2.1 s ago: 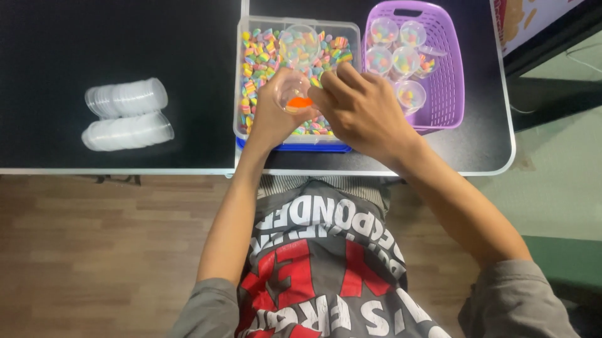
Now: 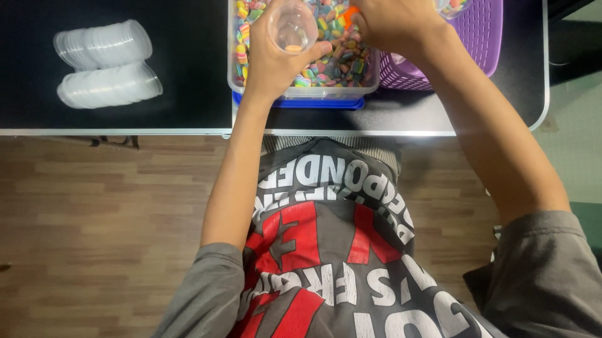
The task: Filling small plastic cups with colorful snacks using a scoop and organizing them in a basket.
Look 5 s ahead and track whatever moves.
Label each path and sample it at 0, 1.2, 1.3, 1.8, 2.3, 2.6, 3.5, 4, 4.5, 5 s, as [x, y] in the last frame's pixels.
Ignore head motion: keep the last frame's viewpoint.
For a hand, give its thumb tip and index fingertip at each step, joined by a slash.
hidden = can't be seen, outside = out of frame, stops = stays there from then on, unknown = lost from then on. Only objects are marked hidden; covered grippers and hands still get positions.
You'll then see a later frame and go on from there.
orange plastic scoop: [350, 16] outside [347, 6] [349, 23] [348, 29] [350, 40] [365, 12] [335, 2] [317, 29] [313, 28]
left hand: [330, 41]/[307, 12] [330, 40]/[310, 22] [330, 41]/[309, 20] [329, 40]/[309, 16] [329, 39]/[308, 15] [329, 39]/[308, 16] [331, 41]/[309, 18] [332, 48]/[314, 22] stops
right hand: [365, 9]/[371, 10] outside outside/[377, 8] [363, 21]/[374, 24] [370, 21]/[378, 27] [370, 24]/[375, 38] [370, 12]/[379, 8] [352, 4]/outside [334, 4]/[345, 18] outside/[355, 21]

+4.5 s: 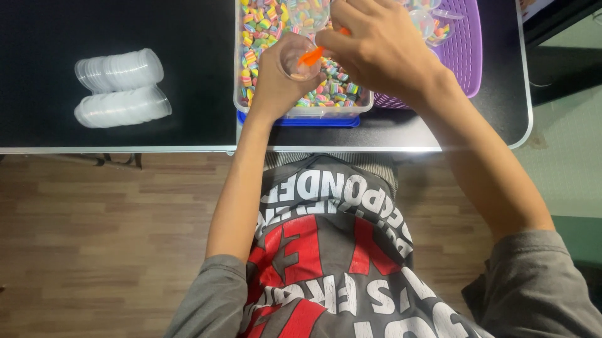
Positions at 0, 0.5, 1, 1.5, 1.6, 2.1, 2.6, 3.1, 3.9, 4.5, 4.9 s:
orange plastic scoop: [315, 54] [312, 54] [316, 50] [368, 6] [360, 28] [350, 35] [349, 38] [344, 36] stops
right hand: [329, 33]/[339, 45] [340, 27]/[348, 47] [333, 28]/[340, 41] [378, 10]/outside [378, 22]/[377, 17] [364, 25]/[374, 33] [365, 29]/[364, 25] [357, 30]/[359, 30] [356, 30]/[361, 36] [355, 29]/[365, 34] [347, 32]/[364, 32]

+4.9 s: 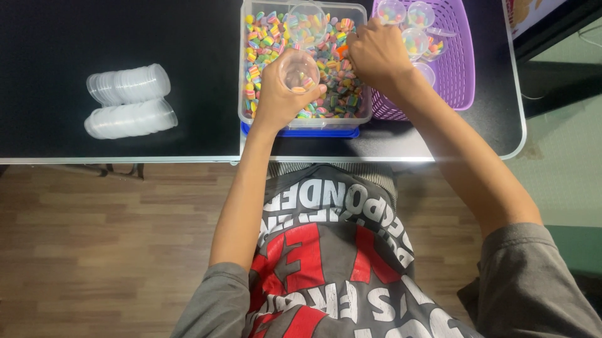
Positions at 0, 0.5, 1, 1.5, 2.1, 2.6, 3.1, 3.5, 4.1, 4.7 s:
orange plastic scoop: [343, 50] [344, 48] [341, 47] [344, 34] [326, 47] [308, 72] [307, 74] [302, 75] [307, 81] [342, 34]
left hand: [326, 85]/[314, 64] [325, 85]/[312, 66] [329, 84]/[314, 71] [322, 81]/[309, 42] [330, 82]/[309, 45] [332, 82]/[312, 56] [332, 85]/[312, 60] [329, 86]/[312, 58] [328, 88]/[312, 55] [331, 84]/[309, 50]
right hand: [346, 48]/[362, 48] [340, 51]/[360, 46] [340, 48]/[361, 46] [350, 31]/[365, 40] [339, 42]/[346, 46] [318, 65]/[336, 72] [326, 59]/[336, 74] [325, 57]/[330, 74] [327, 66]/[337, 83] [352, 34]/[356, 35]

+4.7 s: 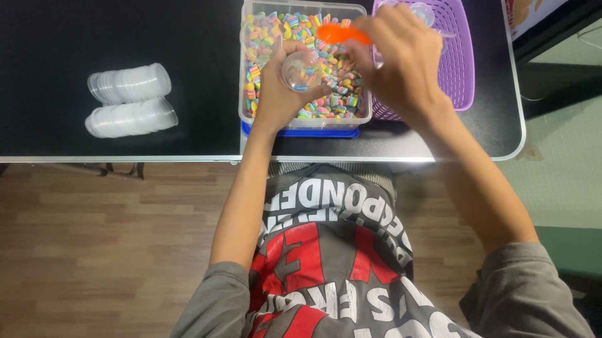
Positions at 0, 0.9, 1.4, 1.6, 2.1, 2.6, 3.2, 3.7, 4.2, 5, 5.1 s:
orange plastic scoop: [342, 35] [346, 53] [342, 54] [341, 55] [341, 60] [341, 57] [335, 57] [336, 58] [334, 56] stops
left hand: [331, 84]/[309, 51] [330, 83]/[310, 56] [331, 83]/[314, 60] [331, 85]/[314, 61] [331, 84]/[315, 61] [330, 84]/[314, 63] [330, 84]/[314, 66] [330, 84]/[315, 64] [330, 84]/[315, 68] [327, 82]/[310, 58] [328, 83]/[311, 58]
right hand: [353, 35]/[357, 35] [362, 47]/[365, 48] [354, 50]/[359, 51] [350, 52]/[359, 54] [353, 59]/[362, 62] [352, 58]/[361, 62] [347, 58]/[344, 50] [342, 60]/[346, 57] [340, 59]/[346, 55] stops

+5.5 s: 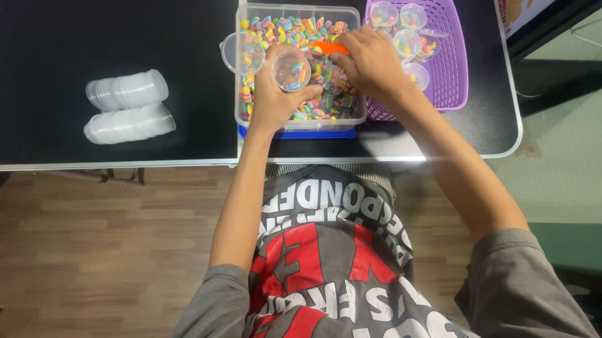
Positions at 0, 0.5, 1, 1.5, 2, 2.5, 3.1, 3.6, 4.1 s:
orange plastic scoop: [330, 48] [335, 30] [310, 54] [305, 60] [300, 68] [301, 70] [300, 72] [315, 51] [347, 40]
right hand: [335, 53]/[344, 51] [340, 39]/[344, 27] [317, 57]/[322, 50] [317, 68]/[319, 56] [313, 67]/[321, 67] [313, 69]/[322, 70] [315, 70]/[320, 71] [324, 48]/[327, 48] [359, 46]/[357, 34]

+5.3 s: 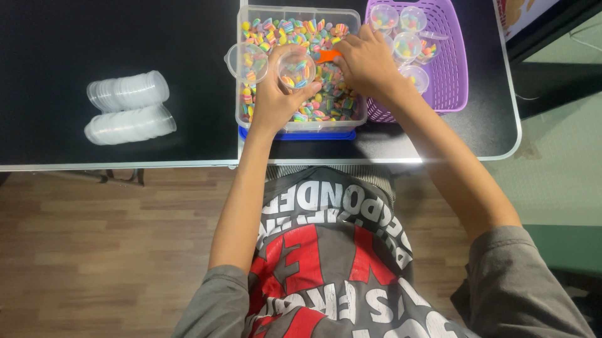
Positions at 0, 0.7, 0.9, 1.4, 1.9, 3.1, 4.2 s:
orange plastic scoop: [328, 55] [330, 50] [330, 44] [330, 17] [308, 66] [348, 21] [333, 36]
left hand: [321, 84]/[302, 49] [324, 85]/[302, 50] [326, 87]/[301, 53] [324, 86]/[294, 59] stops
right hand: [336, 55]/[338, 51] [339, 50]/[341, 48] [340, 46]/[339, 38] [344, 26]/[340, 13] [321, 72]/[319, 60] [361, 28]/[364, 14] [352, 42]/[351, 43]

